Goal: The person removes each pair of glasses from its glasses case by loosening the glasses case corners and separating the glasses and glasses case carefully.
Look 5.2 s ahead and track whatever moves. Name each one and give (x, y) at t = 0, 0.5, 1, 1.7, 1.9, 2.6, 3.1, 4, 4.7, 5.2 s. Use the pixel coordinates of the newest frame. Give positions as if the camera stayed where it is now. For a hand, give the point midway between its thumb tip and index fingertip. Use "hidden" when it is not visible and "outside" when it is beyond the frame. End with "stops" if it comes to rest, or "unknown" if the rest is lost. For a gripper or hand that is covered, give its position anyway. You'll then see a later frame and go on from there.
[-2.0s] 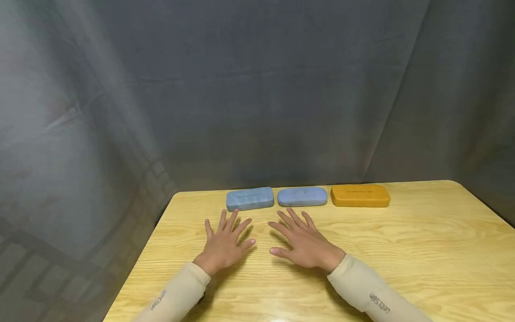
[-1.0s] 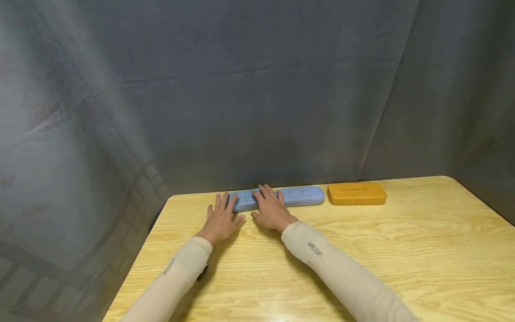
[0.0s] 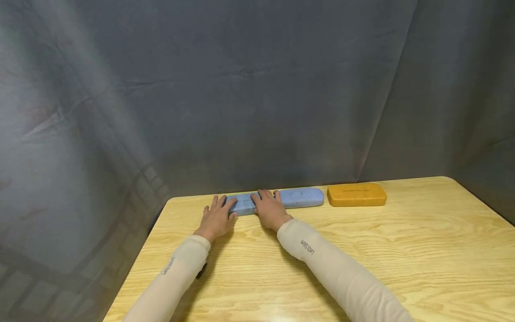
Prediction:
blue rectangular glasses case: (244, 205) (244, 207) (245, 210) (246, 216) (246, 217) (248, 223) (251, 227) (255, 234) (262, 236) (269, 236)
left hand: (239, 208) (238, 212) (238, 214) (237, 221) (236, 222) (238, 227) (240, 232) (244, 239) (251, 240) (258, 241)
right hand: (254, 205) (254, 209) (254, 210) (256, 215) (257, 218) (260, 223) (264, 228) (268, 236) (276, 237) (283, 238)

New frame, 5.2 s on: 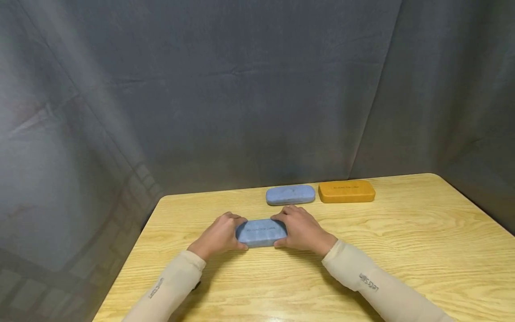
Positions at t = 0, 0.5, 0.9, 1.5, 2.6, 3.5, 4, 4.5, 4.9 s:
blue rectangular glasses case: (261, 233) (267, 233) (272, 233) (281, 235) stops
left hand: (250, 238) (255, 238) (260, 238) (268, 240) (272, 240) stops
right hand: (275, 235) (280, 236) (287, 236) (297, 238) (298, 237) (298, 235) (297, 230) (297, 227) (299, 224)

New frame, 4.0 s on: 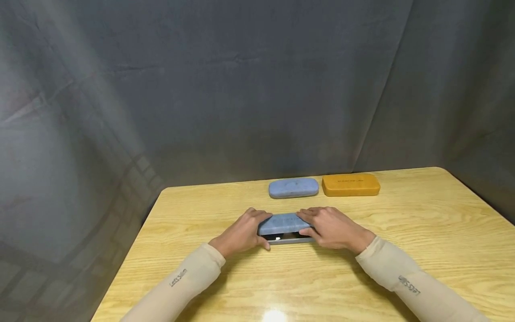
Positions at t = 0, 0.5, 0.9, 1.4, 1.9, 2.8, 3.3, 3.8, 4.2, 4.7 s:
blue rectangular glasses case: (286, 228) (287, 227) (287, 228) (288, 225) (287, 226) (287, 225) (287, 224) (287, 223) (287, 222) (287, 218)
black sunglasses: (287, 236) (287, 236) (287, 236) (287, 236) (287, 236) (286, 228) (285, 227) (286, 226) (286, 228) (285, 238)
left hand: (276, 233) (276, 231) (276, 232) (275, 227) (275, 227) (276, 228) (275, 227) (275, 226) (275, 225) (272, 220)
right hand: (301, 224) (300, 222) (302, 219) (302, 213) (292, 224) (292, 227) (291, 225) (290, 226) (292, 228) (290, 237)

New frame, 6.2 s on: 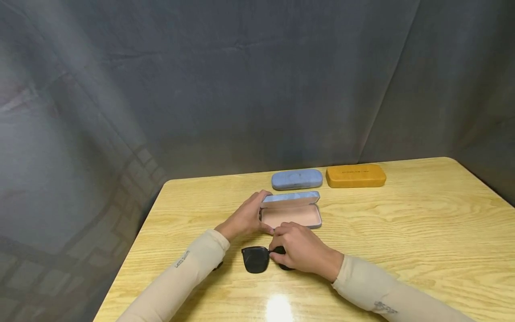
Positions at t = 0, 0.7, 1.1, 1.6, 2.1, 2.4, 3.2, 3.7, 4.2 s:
black sunglasses: (270, 258) (258, 262) (253, 264) stops
right hand: (273, 257) (260, 261) (255, 262) (253, 264) (266, 240) (283, 220) (301, 192) (301, 194) (299, 196)

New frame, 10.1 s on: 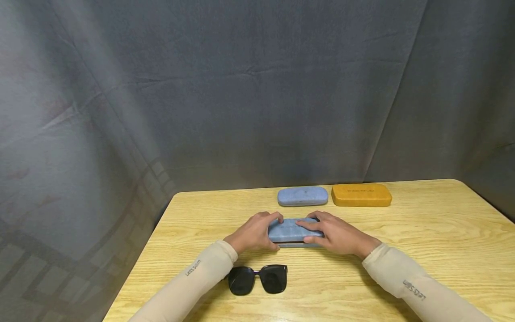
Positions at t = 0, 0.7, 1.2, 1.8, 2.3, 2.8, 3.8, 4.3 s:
blue rectangular glasses case: (295, 233) (296, 233) (296, 233) (296, 233) (297, 233) (297, 234) (292, 230) (286, 228)

